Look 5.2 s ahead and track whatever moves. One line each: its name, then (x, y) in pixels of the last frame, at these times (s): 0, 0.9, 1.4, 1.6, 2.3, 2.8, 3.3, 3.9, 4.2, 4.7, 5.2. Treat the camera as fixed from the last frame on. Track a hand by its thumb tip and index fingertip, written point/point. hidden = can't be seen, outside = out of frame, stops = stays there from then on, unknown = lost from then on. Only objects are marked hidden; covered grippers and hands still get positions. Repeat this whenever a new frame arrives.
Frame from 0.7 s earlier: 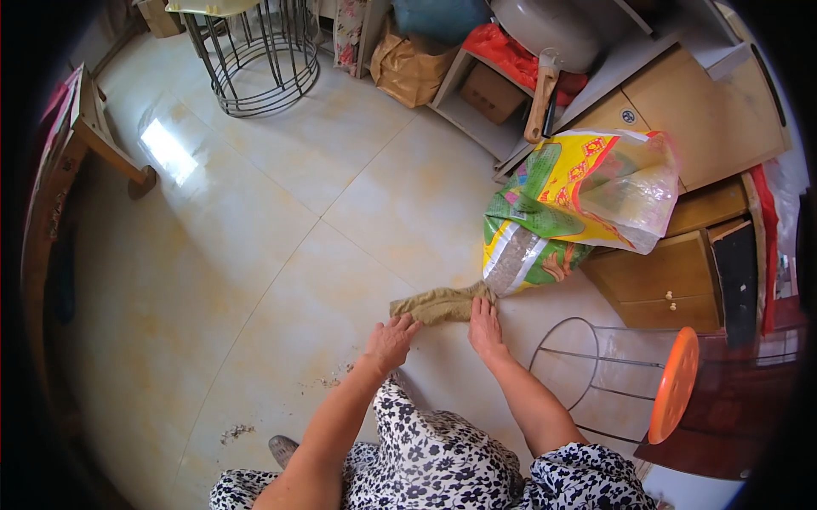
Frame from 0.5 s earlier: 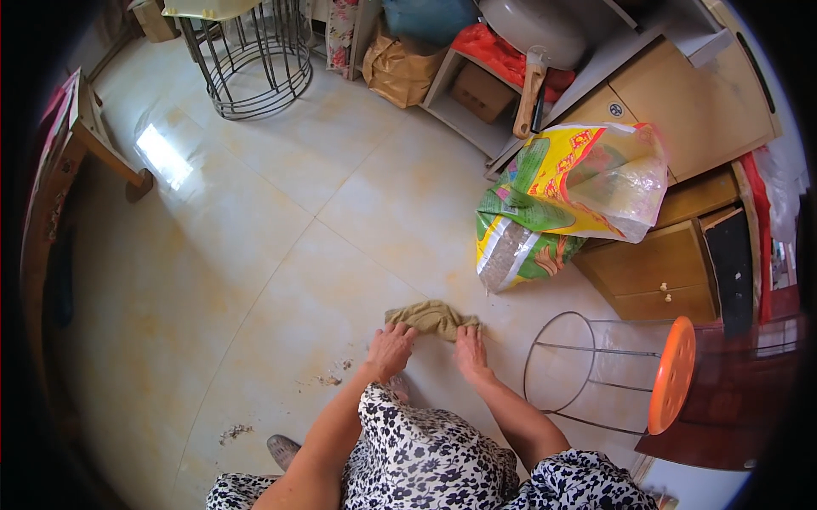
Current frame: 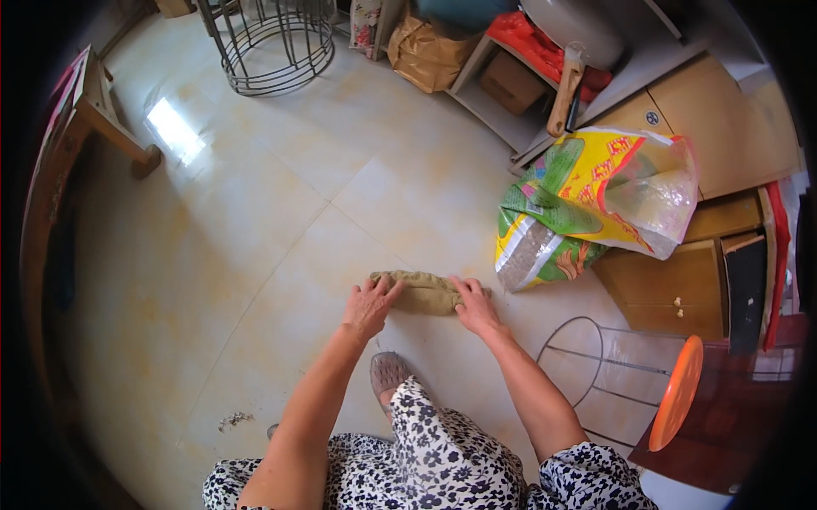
olive-brown cleaning rag: (424, 292) (335, 332) (337, 297) (330, 326) (345, 279) (299, 347) (279, 284) (284, 338) (268, 272) (283, 352) (311, 278)
left hand: (380, 308)/(402, 281) (299, 337)/(308, 330) (304, 314)/(314, 298) (304, 342)/(312, 330) (306, 309)/(317, 293) (265, 362)/(276, 348) (250, 318)/(257, 294) (252, 360)/(266, 344) (241, 287)/(251, 270) (261, 382)/(264, 362) (285, 316)/(293, 293)
right hand: (463, 304)/(455, 282) (372, 326)/(355, 317) (374, 301)/(355, 286) (362, 331)/(343, 314) (375, 287)/(358, 273) (332, 345)/(315, 335) (308, 284)/(288, 272) (319, 333)/(300, 321) (311, 284)/(293, 264) (320, 345)/(299, 342) (357, 277)/(334, 267)

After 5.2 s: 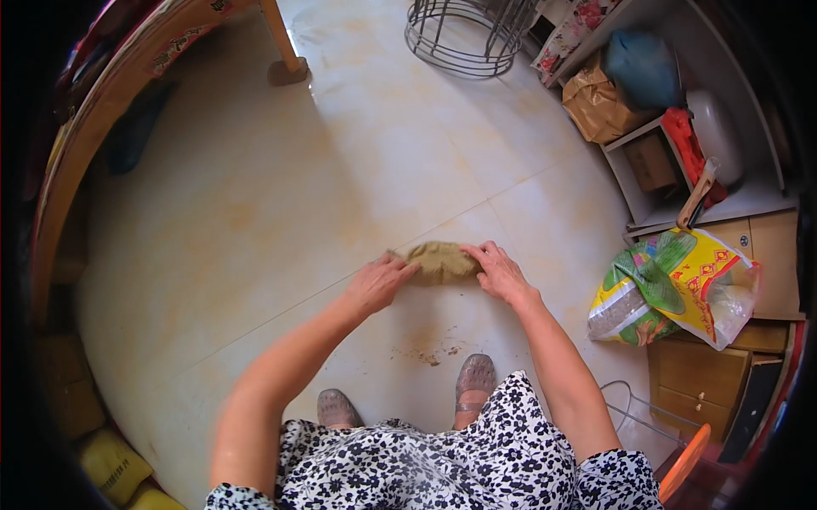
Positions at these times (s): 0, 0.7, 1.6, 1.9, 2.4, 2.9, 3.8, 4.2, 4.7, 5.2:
olive-brown cleaning rag: (439, 260) (389, 338) (406, 324) (377, 313) (370, 312) (360, 312) (352, 338) (344, 349) stops
left hand: (397, 284)/(414, 266) (353, 344)/(369, 334) (365, 338)/(385, 328) (331, 323)/(355, 314) (327, 329)/(346, 311) (316, 326)/(337, 310) (313, 362)/(323, 341) (315, 393)/(309, 387) (360, 437)/(359, 426) (349, 492)/(350, 473)
right hand: (482, 277)/(464, 258) (430, 344)/(412, 328) (443, 333)/(430, 316) (417, 314)/(402, 299) (411, 318)/(391, 301) (408, 311)/(390, 298) (395, 340)/(371, 326) (411, 369)/(411, 359) (401, 431)/(402, 421) (380, 425)/(369, 418)

